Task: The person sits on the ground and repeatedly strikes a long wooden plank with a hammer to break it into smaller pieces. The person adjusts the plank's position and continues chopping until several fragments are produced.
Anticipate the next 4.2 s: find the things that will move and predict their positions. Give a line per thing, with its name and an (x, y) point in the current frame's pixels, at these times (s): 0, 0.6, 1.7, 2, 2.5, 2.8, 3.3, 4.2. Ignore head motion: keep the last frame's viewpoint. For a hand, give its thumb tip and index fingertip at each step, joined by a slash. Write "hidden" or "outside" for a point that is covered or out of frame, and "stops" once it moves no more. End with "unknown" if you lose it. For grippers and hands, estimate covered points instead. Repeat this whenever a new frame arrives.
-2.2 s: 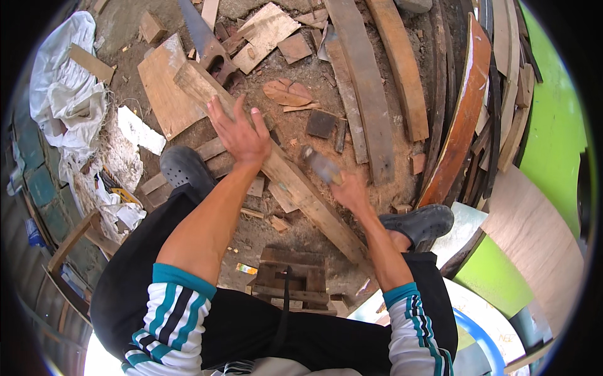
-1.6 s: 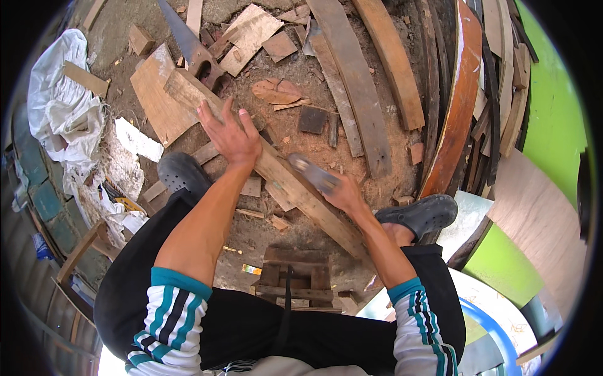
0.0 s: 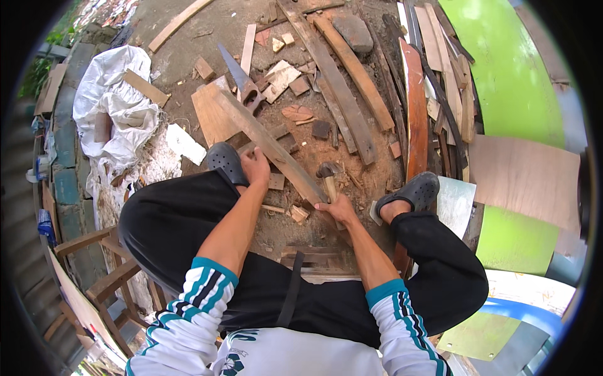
long weathered wooden plank: (273, 152) (373, 21) (131, 167) (101, 204) (126, 233) (136, 242) (105, 222) (71, 212)
claw hammer with wooden handle: (330, 184) (417, 47) (376, 68) (215, 120) (171, 170) (177, 183) (267, 125) (291, 115)
left hand: (257, 148)/(250, 151) (386, 163)/(355, 130) (105, 201)/(102, 174) (91, 236)/(83, 209) (111, 262)/(93, 254) (134, 326)/(124, 311) (72, 286)/(67, 226) (44, 266)/(51, 198)
right hand: (315, 203)/(328, 202) (374, 37)/(381, 52) (346, 90)/(355, 84) (211, 159)/(220, 125) (178, 202)/(181, 175) (184, 212)/(180, 187) (248, 145)/(266, 146) (279, 131)/(292, 131)

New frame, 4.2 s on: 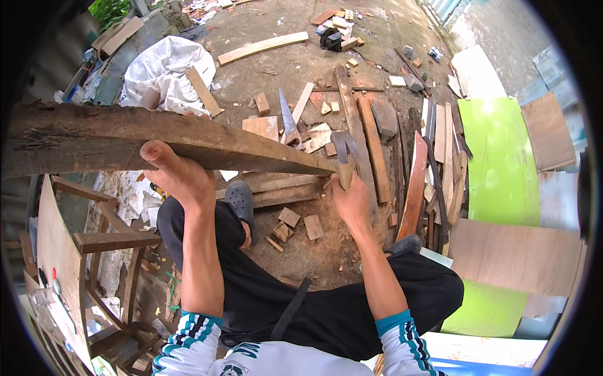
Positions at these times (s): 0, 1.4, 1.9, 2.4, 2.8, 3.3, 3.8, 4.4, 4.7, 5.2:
long weathered wooden plank: (193, 143) (198, 147) (197, 141) (190, 141) (190, 141) (184, 138) (242, 155) (257, 179) (268, 176) (273, 194)
claw hammer with wooden handle: (345, 170) (340, 179) (335, 187) (330, 181) (330, 180) (350, 202) (402, 214) (383, 228) (373, 230) (351, 236)
left hand: (143, 156)/(153, 119) (120, 141)/(133, 130) (135, 128)/(140, 123) (137, 123)/(140, 123) (135, 120)/(139, 122) (116, 138)/(142, 105) (138, 115)/(159, 109) (201, 136)/(214, 137) (226, 131)/(225, 147) (284, 186)/(260, 162)
right hand: (334, 177)/(340, 181) (325, 185)/(326, 188) (326, 191)/(327, 187) (325, 189)/(328, 190) (324, 186)/(325, 185) (339, 207)/(339, 216) (389, 212)/(385, 220) (372, 228)/(371, 239) (361, 232)/(362, 244) (340, 240)/(342, 252)

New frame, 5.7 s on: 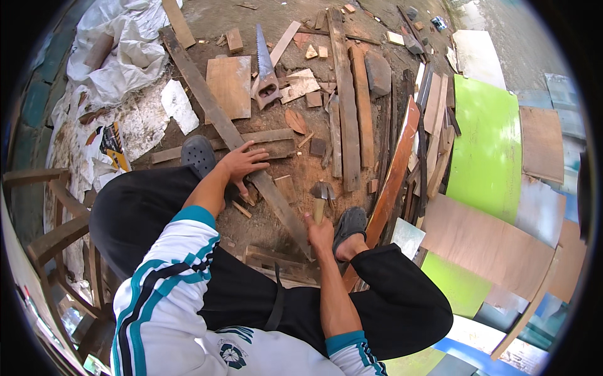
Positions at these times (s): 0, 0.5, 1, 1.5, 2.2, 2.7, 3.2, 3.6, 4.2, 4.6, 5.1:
long weathered wooden plank: (236, 144) (249, 136) (244, 126) (246, 124) hidden hidden hidden hidden (241, 124) (247, 134) (245, 132)
claw hammer with wooden handle: (318, 208) (338, 210) (320, 213) (324, 195) (319, 207) (328, 203) (320, 194) (316, 191) (339, 187) (323, 191) (330, 193)
left hand: (250, 190)/(267, 161) (274, 180)/(289, 157) (273, 132)/(260, 107) (270, 155)/(263, 115) unknown
right hand: (309, 214)/(312, 226) (325, 214)/(326, 223) (310, 214)/(313, 221) (319, 205)/(325, 208) (314, 205)/(317, 201) (319, 199)/(322, 199) (315, 196)/(316, 201) (311, 195)/(311, 203) (320, 184)/(318, 190) (307, 187)/(308, 194) (314, 191)/(315, 197)

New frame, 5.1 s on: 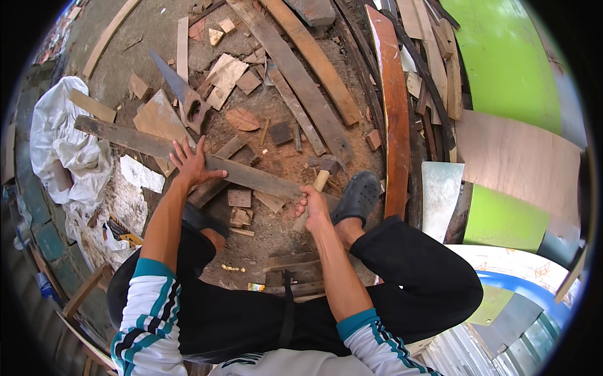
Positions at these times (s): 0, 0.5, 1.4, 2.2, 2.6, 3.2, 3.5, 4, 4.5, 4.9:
long weathered wooden plank: (204, 162) (202, 155) (215, 159) (205, 168) (206, 168) (207, 168) (221, 167) (232, 158) (231, 166) (230, 169)
claw hammer with wooden handle: (320, 180) (331, 186) (350, 262) (298, 161) (299, 158) (305, 154) (354, 215) (368, 240) (357, 238) (349, 234)
left hand: (226, 176)/(201, 137) (240, 188)/(247, 155) (252, 163)/(250, 150) (236, 180)/(205, 146) unknown
right hand: (300, 187)/(304, 193) (319, 201)/(322, 207) (334, 271)/(342, 277) (299, 173)/(308, 170) (296, 171)/(307, 166) (308, 173)/(317, 173) (341, 232)/(346, 236) (351, 252)/(357, 258) (341, 249)/(347, 257) (334, 247)/(340, 255)

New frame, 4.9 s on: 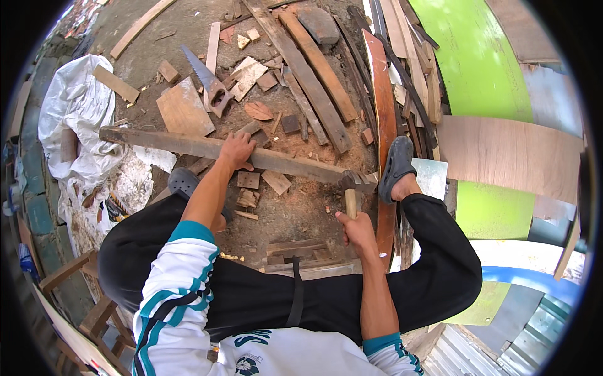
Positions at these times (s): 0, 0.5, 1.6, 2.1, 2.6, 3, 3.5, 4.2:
long weathered wooden plank: (240, 153) (241, 156) (228, 159) (229, 157) (235, 159) (234, 157) (231, 157) (228, 156)
claw hammer with wooden handle: (351, 201) (346, 199) (320, 188) (311, 190) (307, 184) (308, 194) (315, 201) (319, 204)
left hand: (249, 168)/(252, 143) (252, 161)/(257, 147) (252, 161)/(224, 135) stops
right hand: (338, 214)/(344, 223) (335, 209)/(340, 219) (306, 191)/(307, 201) (296, 192)/(296, 201) (293, 190)/(293, 197) (294, 198)/(294, 204) (301, 196)/(302, 202) (304, 194)/(302, 199)

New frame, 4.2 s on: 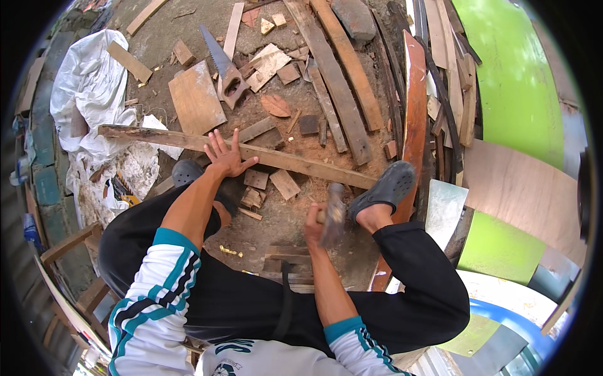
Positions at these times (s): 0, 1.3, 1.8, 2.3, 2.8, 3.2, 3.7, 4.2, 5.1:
long weathered wooden plank: (239, 150) (236, 149) (237, 147) (237, 142) (238, 141) (237, 141) (237, 140) (240, 138) (251, 139)
claw hammer with wooden handle: (327, 216) (331, 196) (328, 204) (324, 178) (333, 160) (339, 160) (330, 163) (328, 160) (398, 264)
left hand: (258, 161)/(234, 130) (260, 160)/(237, 129) (264, 156)/(242, 126) (265, 139)/(245, 112) (267, 141)/(246, 112) unknown
right hand: (313, 203)/(310, 208) (312, 199)/(311, 204) (314, 200)/(314, 206) (315, 188)/(316, 195) (328, 169)/(330, 176) (331, 164)/(334, 172) (329, 168)/(332, 174) (327, 173)/(326, 180) (380, 268)/(378, 276)

